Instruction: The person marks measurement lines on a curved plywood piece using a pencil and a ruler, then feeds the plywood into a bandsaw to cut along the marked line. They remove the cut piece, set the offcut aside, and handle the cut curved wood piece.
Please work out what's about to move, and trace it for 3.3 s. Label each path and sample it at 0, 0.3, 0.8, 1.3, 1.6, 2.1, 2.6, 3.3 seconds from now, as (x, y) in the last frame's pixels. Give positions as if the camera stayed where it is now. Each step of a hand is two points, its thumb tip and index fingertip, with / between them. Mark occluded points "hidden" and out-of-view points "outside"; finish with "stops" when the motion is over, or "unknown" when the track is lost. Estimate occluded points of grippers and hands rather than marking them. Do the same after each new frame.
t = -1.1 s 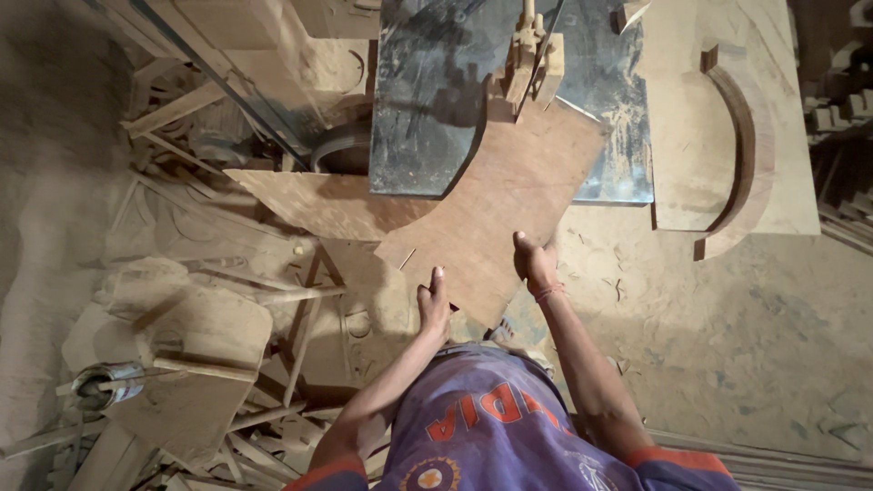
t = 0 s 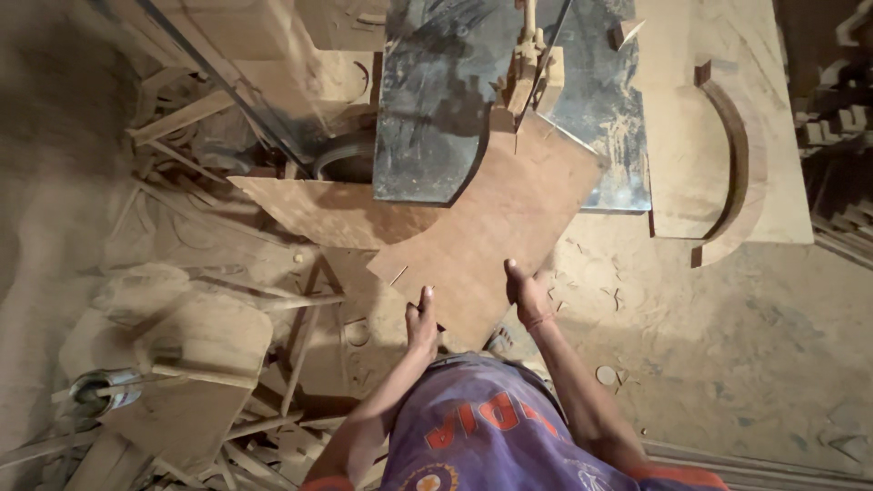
curved plywood piece: (494, 228) (483, 243) (467, 267) (456, 266) (444, 255) (431, 240) stops
left hand: (429, 280)/(431, 295) (416, 294)/(418, 307) (398, 320)/(405, 317) (373, 291)/(371, 295) (358, 272)/(355, 269) (342, 242)/(344, 247) (340, 233)/(340, 237) (342, 231)/(343, 246)
right hand: (505, 254)/(510, 271) (496, 279)/(500, 298) (483, 303)/(488, 321) (464, 301)/(477, 331) (447, 291)/(454, 304) (425, 279)/(426, 277) (423, 274)/(423, 276) (424, 270)/(425, 271)

